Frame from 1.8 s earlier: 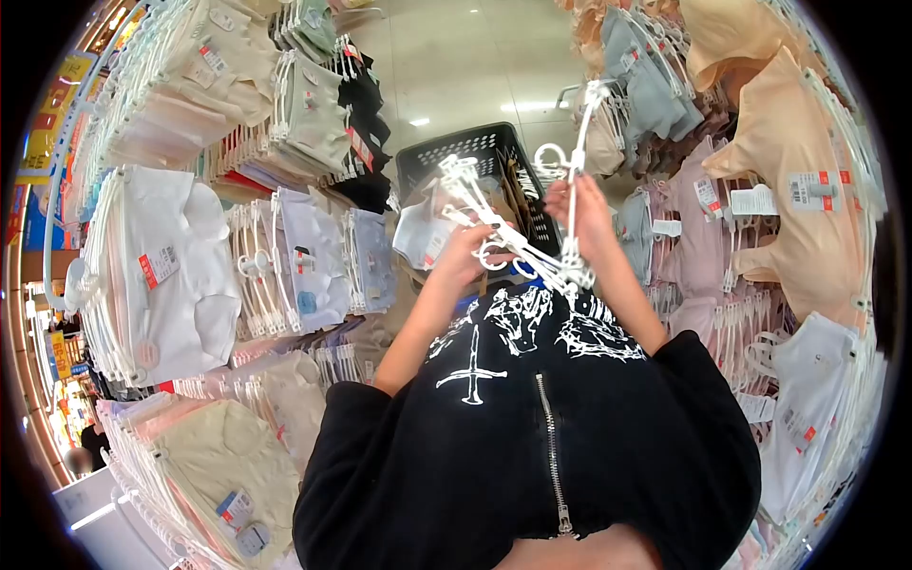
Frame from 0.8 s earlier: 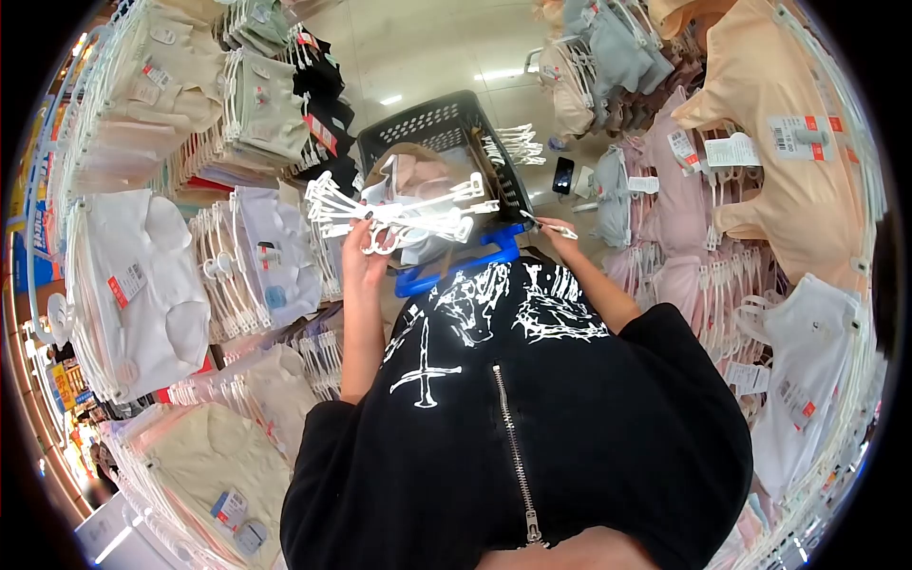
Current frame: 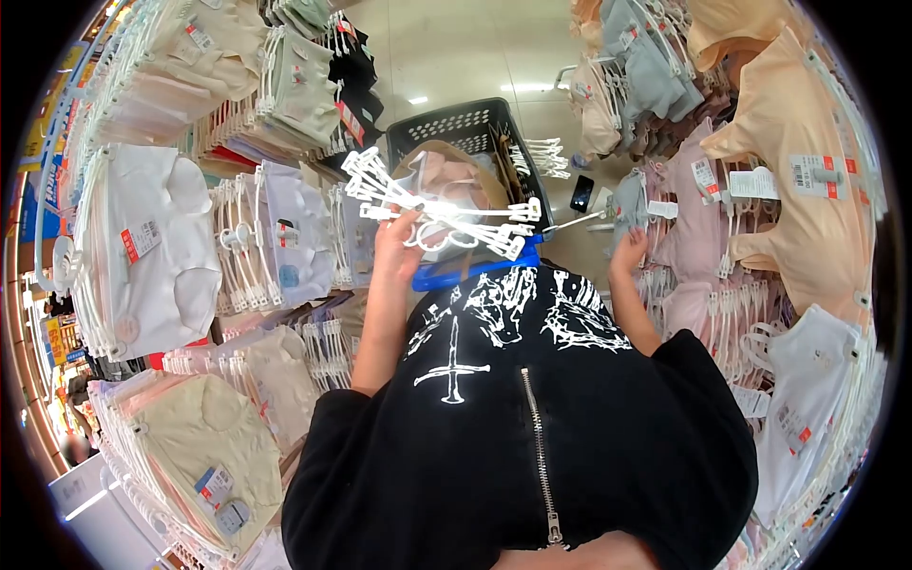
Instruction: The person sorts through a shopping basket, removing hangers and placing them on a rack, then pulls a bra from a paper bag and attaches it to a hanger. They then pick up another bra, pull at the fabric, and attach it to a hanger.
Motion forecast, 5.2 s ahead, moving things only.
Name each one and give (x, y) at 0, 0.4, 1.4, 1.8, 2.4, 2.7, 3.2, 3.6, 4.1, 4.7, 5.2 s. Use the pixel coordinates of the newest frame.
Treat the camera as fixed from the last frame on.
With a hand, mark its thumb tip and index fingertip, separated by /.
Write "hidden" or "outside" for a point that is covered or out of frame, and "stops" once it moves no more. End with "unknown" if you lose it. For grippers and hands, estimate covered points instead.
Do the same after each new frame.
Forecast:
white plastic hanger: hidden hidden (616, 232) (600, 234) (568, 237) (574, 236) (579, 226) (578, 225) (563, 221) stops
white plastic hanger: hidden hidden hidden hidden hidden hidden hidden hidden hidden (579, 173) (592, 234)
left hand: (416, 213)/(413, 194) (438, 210)/(437, 195) (417, 222)/(413, 210) (424, 220)/(422, 207) (421, 223)/(418, 209) (419, 227)/(415, 212) (420, 225)/(413, 208) (431, 215)/(427, 198) (429, 201)/(455, 200) (407, 217)/(415, 209) (411, 213)/(418, 205)
right hand: (624, 232)/(631, 227) (503, 232)/(492, 213) (587, 223)/(592, 220) (588, 226)/(588, 219) (567, 235)/(564, 225) (567, 239)/(565, 233) (569, 233)/(577, 224) (560, 231)/(557, 228) (480, 226)/(474, 214) (569, 202)/(574, 194) (575, 236)/(576, 231)

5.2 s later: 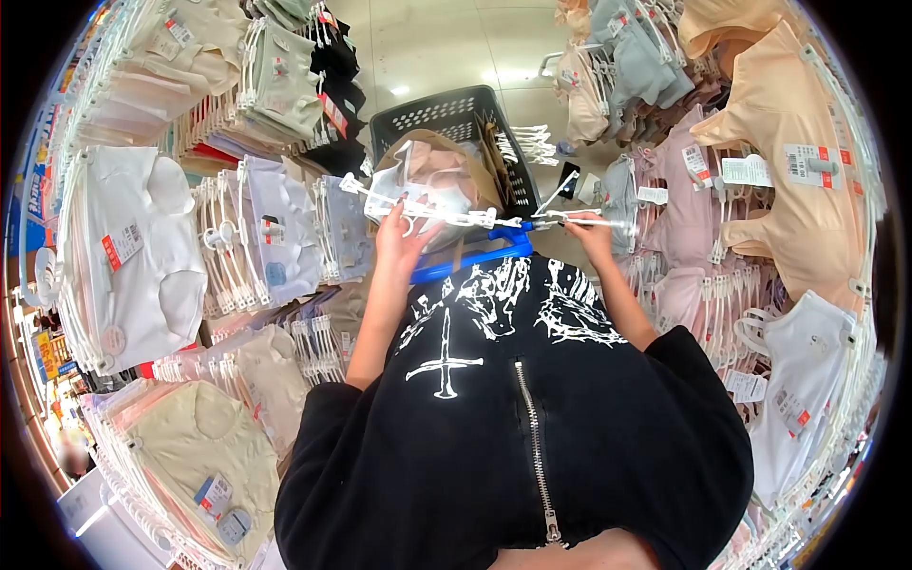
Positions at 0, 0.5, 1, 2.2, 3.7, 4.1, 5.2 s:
bunch of white plastic hangers: (430, 211) (423, 213) (422, 219) (423, 219) (424, 186) (443, 196) (376, 194)
white plastic hanger: (584, 221) (572, 211) (555, 226) (574, 217) stops
white plastic hanger: hidden hidden hidden hidden (443, 196) (451, 151) (579, 232)
left hand: (400, 204)/(406, 196) (396, 207)/(401, 197) (394, 214)/(399, 205) (398, 212)/(403, 204) (428, 189)/(433, 181) (441, 201)/(439, 189) (378, 193)/(382, 189)
right hand: (566, 224)/(567, 218) (559, 228)/(566, 225) (546, 231)/(553, 233) (571, 218)/(574, 209) (473, 229)/(466, 209) (482, 200)/(471, 192) (595, 224)/(598, 231)

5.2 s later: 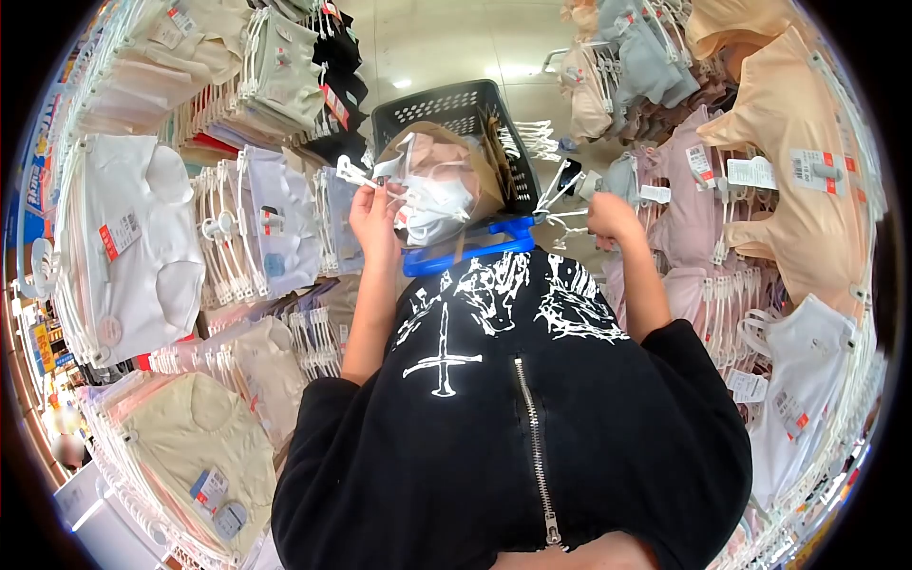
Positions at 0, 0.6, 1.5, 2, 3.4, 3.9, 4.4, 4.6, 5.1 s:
bunch of white plastic hangers: (378, 185) (386, 212) (407, 208) (436, 201) (569, 221) (568, 218) hidden hidden hidden
white plastic hanger: (581, 228) (567, 206) (557, 219) (553, 209) hidden hidden hidden hidden hidden
left hand: (380, 184)/(384, 181) (353, 197)/(356, 195) (379, 191)/(380, 189) (387, 193)/(393, 192) (455, 189)/(468, 195) (450, 211)/(464, 214) (418, 212)/(430, 213) (390, 168)/(398, 169) (440, 140)/(452, 147)
right hand: (598, 220)/(601, 228) (575, 215)/(574, 215) (575, 227)/(571, 224) (560, 204)/(562, 184) (559, 226)/(562, 221) (555, 220)/(557, 218) (544, 198)/(546, 199) (533, 199)/(534, 176) (531, 188)/(537, 172)

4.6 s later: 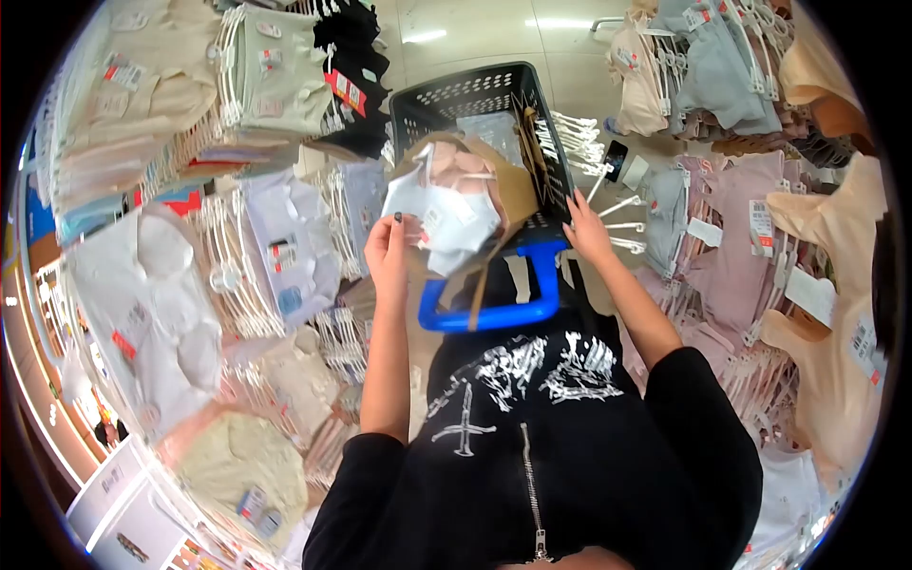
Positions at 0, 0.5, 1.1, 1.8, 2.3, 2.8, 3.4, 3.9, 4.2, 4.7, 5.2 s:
pair of white clip hangers: hidden hidden hidden (492, 116) (468, 70) (476, 174) (366, 320) (370, 309) (367, 304) (445, 299) (548, 293)
pink bra: hidden (474, 154) (474, 154) (488, 134) (489, 77) (522, 224) (422, 366) (407, 370) (404, 364) (405, 341) (429, 313)
cream beige bra: hidden hidden hidden hidden (478, 70) (472, 155) (412, 253) (448, 279) (442, 275) (374, 310) (371, 303)
brown paper bag: (463, 197) (458, 207) (500, 258) (488, 245) (462, 235) stops
left hand: (396, 220)/(406, 219) (463, 151)/(479, 155) (465, 152)/(461, 148) (476, 134)/(476, 134) (442, 83)/(441, 82) (365, 219)/(358, 210) (331, 328)/(323, 328) (323, 321)/(315, 317) (316, 318)/(301, 315) (377, 352)/(373, 337) (382, 278)/(380, 250)
right hand: (567, 225)/(571, 198) (567, 212)/(576, 191) (569, 181)/(576, 169) (571, 178)/(578, 167) (564, 176)/(573, 167) (669, 201)/(690, 115) (508, 333)/(498, 306) (502, 307)/(494, 266) (501, 303)/(497, 275) (414, 309)/(416, 279) (456, 283)/(448, 276)

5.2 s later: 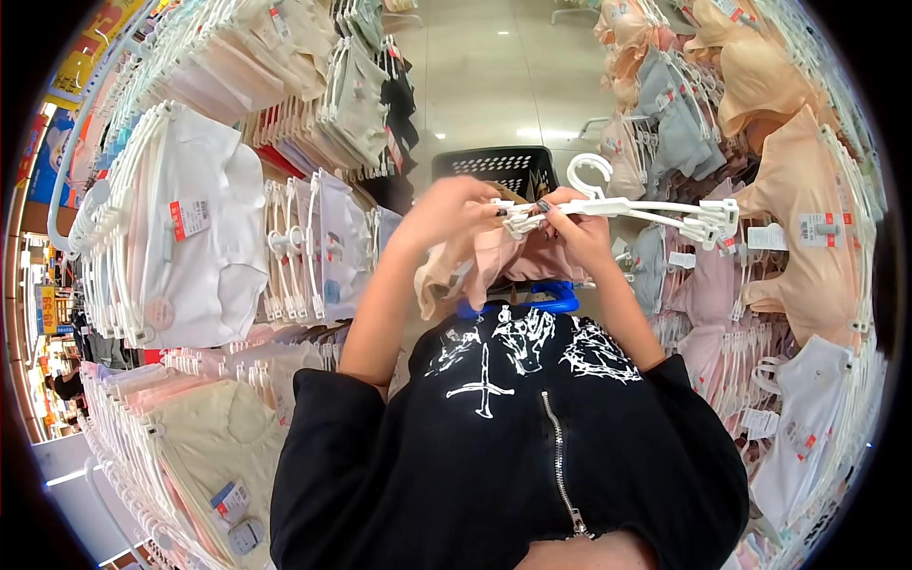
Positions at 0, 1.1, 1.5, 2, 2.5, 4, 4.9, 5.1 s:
pair of white clip hangers: (606, 208) (596, 211) (574, 221) (555, 252) (582, 229) (538, 217) (606, 302) (592, 287)
pink bra: (510, 256) (499, 249) (530, 270) (556, 222) stops
cream beige bra: (442, 271) (450, 269) (465, 272) (477, 236) stops
left hand: (492, 208)/(491, 192) (501, 203)/(501, 197) (474, 238)/(482, 224) (473, 270)/(486, 268) (519, 275)/(524, 265) (546, 224)/(547, 202) (502, 258)/(509, 256) (506, 267)/(512, 265)
right hand: (547, 210)/(541, 206) (550, 204)/(543, 196) (529, 226)/(518, 215) (531, 264)/(511, 250) (569, 233)/(550, 232) (555, 245)/(544, 214) (616, 312)/(622, 320) (601, 300)/(604, 308)

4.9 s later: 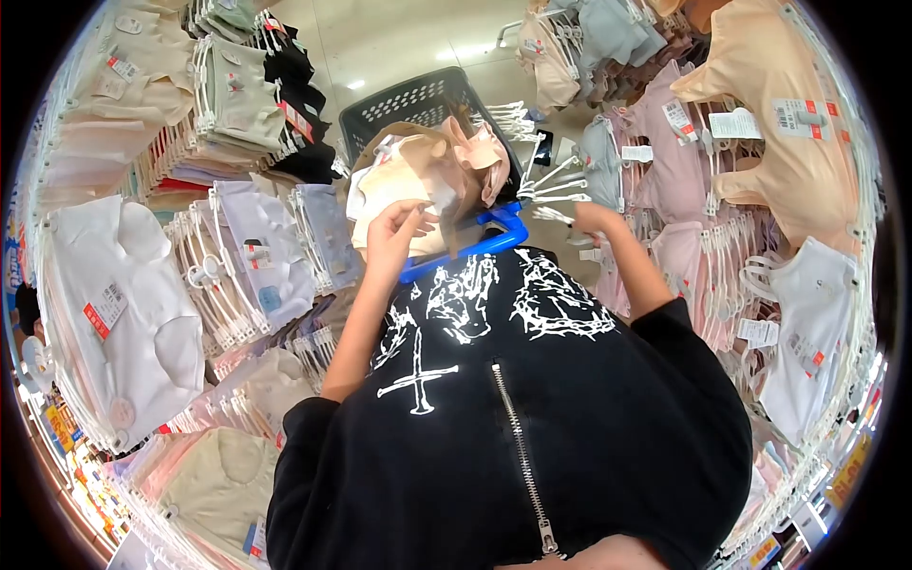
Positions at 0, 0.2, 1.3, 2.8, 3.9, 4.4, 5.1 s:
pair of white clip hangers: (561, 217) (543, 202) (548, 177) (542, 175) (542, 180) (558, 171) (558, 171)
cream beige bra: (396, 178) (396, 178) (396, 178) (396, 178) (396, 178) (398, 205) (407, 185)
left hand: (420, 211)/(429, 205) (427, 219)/(435, 214) (436, 246)/(442, 240) (455, 252)/(454, 245) (458, 247)/(457, 242) (420, 247)/(404, 211) (436, 220)/(438, 208)
right hand: (575, 225)/(583, 232) (556, 214)/(562, 221) (544, 196)/(544, 193) (536, 190)/(537, 185) (533, 185)/(529, 171) (509, 189)/(501, 156) (486, 181)/(504, 158)

